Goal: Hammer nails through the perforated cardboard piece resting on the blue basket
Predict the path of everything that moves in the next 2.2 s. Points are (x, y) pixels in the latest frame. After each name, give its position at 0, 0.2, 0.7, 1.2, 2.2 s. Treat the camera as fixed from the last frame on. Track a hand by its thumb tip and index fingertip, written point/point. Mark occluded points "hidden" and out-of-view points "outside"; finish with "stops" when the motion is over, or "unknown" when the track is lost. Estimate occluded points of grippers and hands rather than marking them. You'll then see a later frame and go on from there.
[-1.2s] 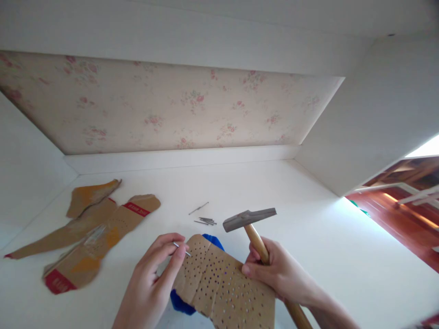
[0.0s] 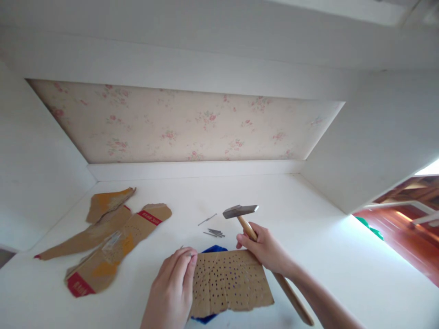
wooden-handled hammer: (248, 228) (254, 224) (265, 250) (256, 256) (242, 261)
perforated cardboard piece: (225, 281) (226, 282) (229, 279) (227, 282) (216, 286)
thin metal nail: (194, 252) (197, 251) (203, 249) (211, 254) hidden
left hand: (193, 263)/(197, 257) (192, 262)/(197, 255) (203, 253)/(206, 248) (208, 259)/(212, 256) (205, 262)/(212, 265)
right hand: (239, 235)/(244, 244) (246, 227)/(250, 241) (260, 259)/(258, 292) (249, 266)/(249, 298) (233, 279)/(243, 294)

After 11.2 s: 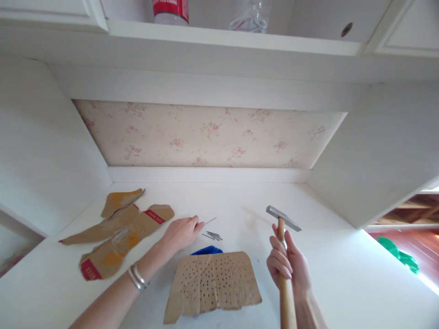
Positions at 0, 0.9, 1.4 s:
wooden-handled hammer: (281, 236) (266, 235) (264, 236)
thin metal nail: (211, 220) (217, 205) (207, 235)
left hand: (203, 223)/(197, 229) (218, 210)/(214, 213) (204, 242)/(200, 253)
right hand: (283, 233)/(277, 226) (270, 230)/(259, 230) (267, 232)/(258, 231)

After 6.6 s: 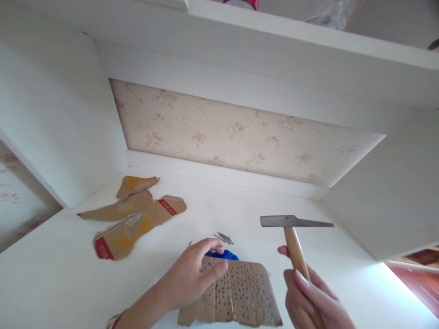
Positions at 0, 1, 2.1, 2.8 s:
wooden-handled hammer: (294, 245) (276, 246) (274, 247) (273, 248)
left hand: (225, 264)/(224, 248) (220, 242)/(216, 239) (226, 239)/(222, 241) (238, 252)/(240, 256)
right hand: (295, 267)/(281, 248) (278, 252)/(269, 248) (277, 251)/(266, 250) (273, 250)/(266, 249)

